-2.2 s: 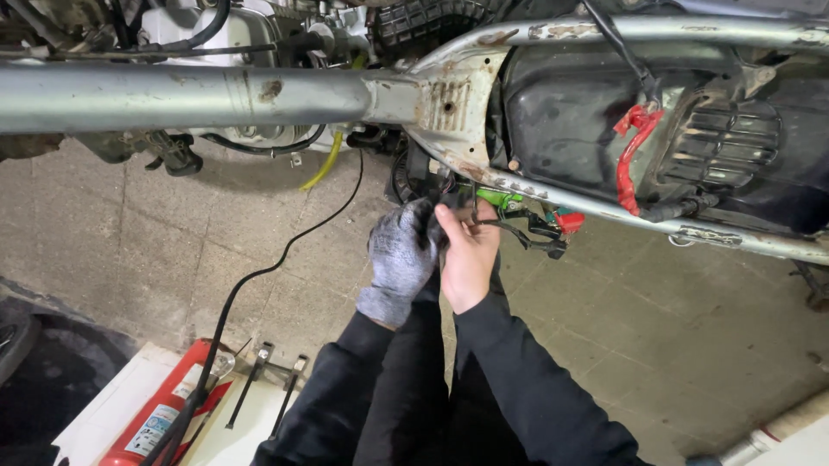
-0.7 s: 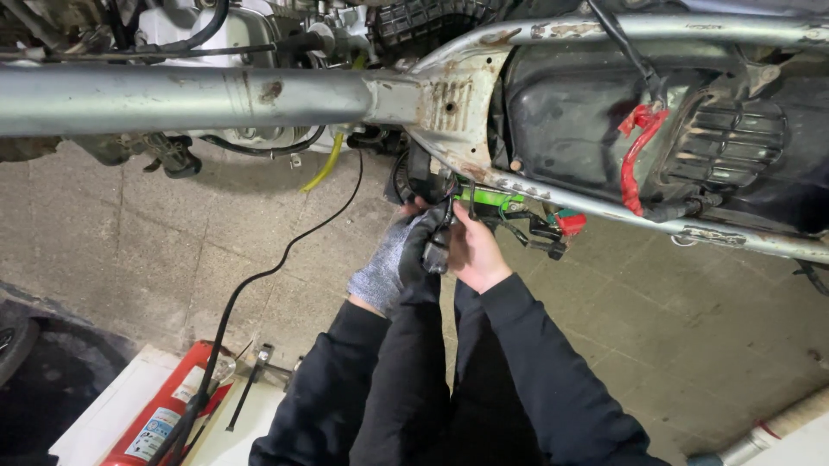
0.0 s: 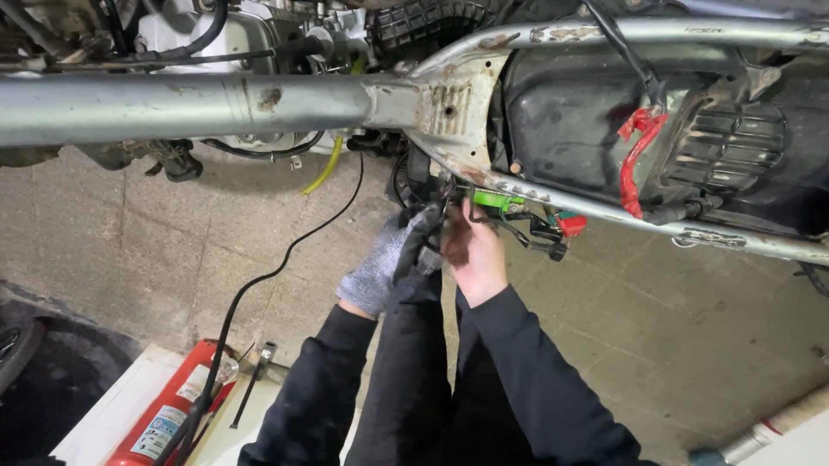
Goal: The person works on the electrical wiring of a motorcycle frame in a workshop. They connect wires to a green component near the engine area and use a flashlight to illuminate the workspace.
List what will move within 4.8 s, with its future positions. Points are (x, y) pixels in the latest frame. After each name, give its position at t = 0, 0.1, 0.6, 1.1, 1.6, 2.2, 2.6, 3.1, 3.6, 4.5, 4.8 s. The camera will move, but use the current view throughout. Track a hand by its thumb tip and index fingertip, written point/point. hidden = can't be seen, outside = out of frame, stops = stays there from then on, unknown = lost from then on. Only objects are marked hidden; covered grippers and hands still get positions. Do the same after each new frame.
black wiring harness with connectors: (479, 220) (480, 221) (485, 219) (488, 221) (495, 228) (486, 226) (482, 220) (482, 218) (480, 214) stops
left hand: (433, 221)/(443, 218) (433, 218)/(437, 213) (443, 220)/(440, 208) (442, 225)/(443, 217) (455, 231)/(450, 216) (446, 217)/(447, 207) (439, 204)/(445, 201) (441, 206)/(440, 198) (441, 211)/(443, 196) (452, 207)/(452, 202) (445, 206)/(446, 194)
right hand: (470, 207)/(459, 206) (477, 208)/(469, 206) (484, 206)/(482, 200) (485, 197)/(486, 193) (464, 209)/(466, 209) (457, 223)/(463, 199) (458, 211)/(459, 197) (456, 215)/(457, 199) (463, 214)/(462, 201) (461, 209)/(456, 187) (460, 208)/(454, 187)

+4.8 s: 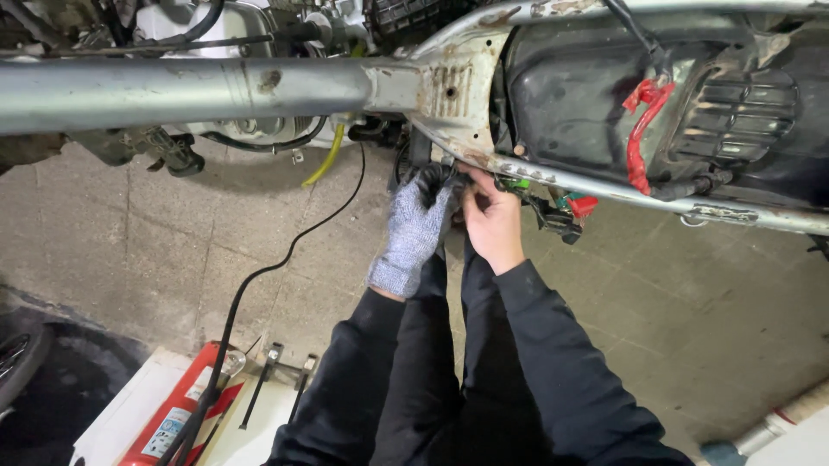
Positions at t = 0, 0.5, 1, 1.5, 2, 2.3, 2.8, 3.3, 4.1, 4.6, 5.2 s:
left hand: (450, 186)/(452, 175) (454, 184)/(453, 177) (451, 187)/(446, 168) (449, 186)/(444, 176) (455, 194)/(448, 170) (454, 191)/(449, 166) (456, 202)/(450, 180) (439, 189)/(435, 171) (447, 175)/(434, 167) (437, 182)/(441, 172) (447, 173)/(454, 168)
right hand: (466, 188)/(460, 167) (467, 185)/(463, 171) (468, 184)/(470, 180) (469, 179)/(468, 174) (482, 190)/(475, 190) (479, 193)/(474, 198) (478, 189)/(473, 182) (462, 187)/(454, 168) (460, 189)/(462, 179) (458, 190)/(456, 181) (460, 181)/(465, 163)

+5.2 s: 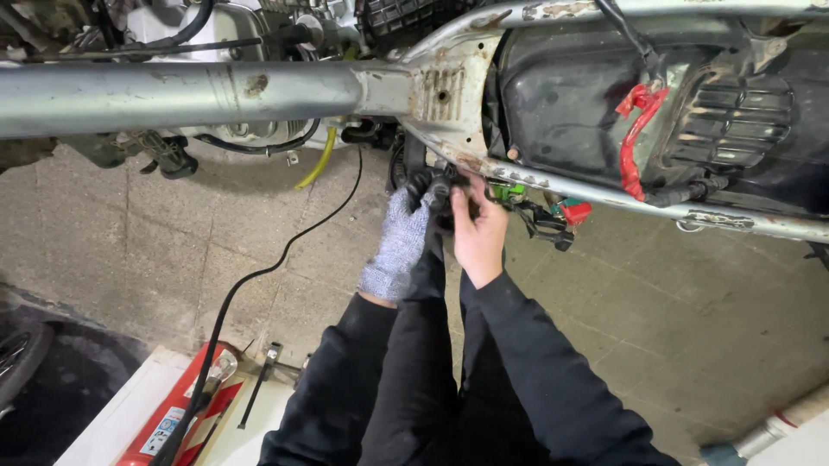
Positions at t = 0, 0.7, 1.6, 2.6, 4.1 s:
black wiring harness with connectors: (479, 199) (477, 201) (487, 202) (466, 219) (466, 235)
left hand: (442, 186)/(448, 180) (444, 202)/(442, 185) (448, 223)/(447, 195) (454, 190)/(440, 176) (443, 208)/(434, 201)
right hand: (455, 192)/(458, 175) (455, 190)/(456, 186) (473, 193)/(470, 192) (461, 246)/(465, 227) (462, 257)/(464, 236)

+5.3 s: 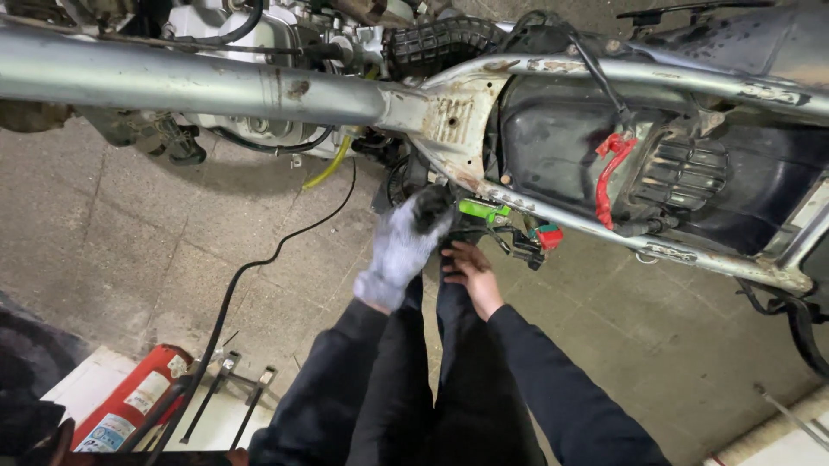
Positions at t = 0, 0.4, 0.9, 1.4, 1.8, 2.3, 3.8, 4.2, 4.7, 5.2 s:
black wiring harness with connectors: (471, 233) (471, 227) (467, 226) (465, 224) (454, 228) (468, 244) (475, 223) (482, 226) (471, 227) (473, 231)
left hand: (453, 217)/(438, 195) (448, 233)/(424, 208) (449, 223)/(429, 201) (446, 226)/(417, 205) (415, 226)/(424, 217) (440, 238)/(446, 232) (455, 226)/(440, 211) (465, 234)/(461, 219) (463, 234)/(458, 227) (457, 239)/(453, 226)
right hand: (461, 260)/(456, 242) (467, 252)/(466, 227) (467, 234)/(464, 222) (462, 241)/(462, 227) (478, 231)/(464, 223) (481, 220)/(460, 210) (477, 336)/(469, 334) (480, 332)/(473, 328) (482, 293)/(476, 281) (525, 253)/(514, 249)

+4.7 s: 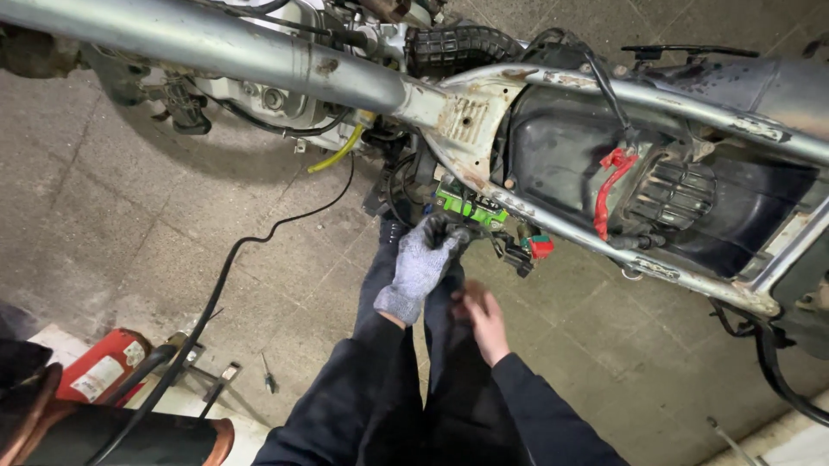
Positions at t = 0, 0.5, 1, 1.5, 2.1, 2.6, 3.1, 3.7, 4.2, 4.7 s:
black wiring harness with connectors: (473, 232) (474, 236) (470, 233) (486, 249) (486, 249) (486, 249) hidden hidden hidden hidden
roll of black electrical tape: hidden outside outside outside outside (768, 325) (692, 429) outside (721, 464) (636, 397)
left hand: (462, 237)/(460, 229) (455, 240)/(454, 226) (434, 241)/(412, 225) (483, 254)/(467, 254) (408, 298)/(411, 288) (459, 348)/(454, 334) (649, 410)/(662, 362) (660, 433)/(686, 403) (616, 369)/(597, 350) (593, 358)/(601, 331)
right hand: (468, 300)/(465, 286) (520, 271)/(510, 265) (518, 271)/(507, 267) (510, 277)/(498, 262) (542, 352)/(539, 340) (730, 326)/(737, 322) (628, 388)/(626, 367) (692, 456)/(706, 441) outside outside

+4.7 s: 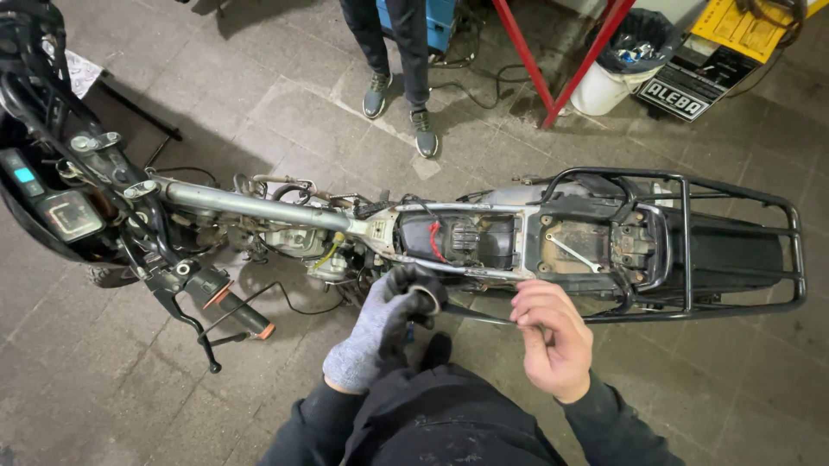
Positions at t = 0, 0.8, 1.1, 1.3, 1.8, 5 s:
roll of black electrical tape: (425, 298) (462, 305) (464, 304) (465, 305) (459, 308) (638, 254)
strip of black electrical tape: (479, 316) hidden hidden hidden hidden (341, 310)
left hand: (422, 297)/(428, 280) (461, 324)/(456, 283) (470, 325)/(465, 281) (465, 322)/(465, 280) (451, 309)/(456, 272) (285, 386)/(233, 369)
right hand: (513, 318)/(520, 318) (483, 322)/(486, 312) (482, 315)/(483, 304) (480, 316)/(484, 302) (478, 317)/(491, 303) (616, 258)/(627, 251)

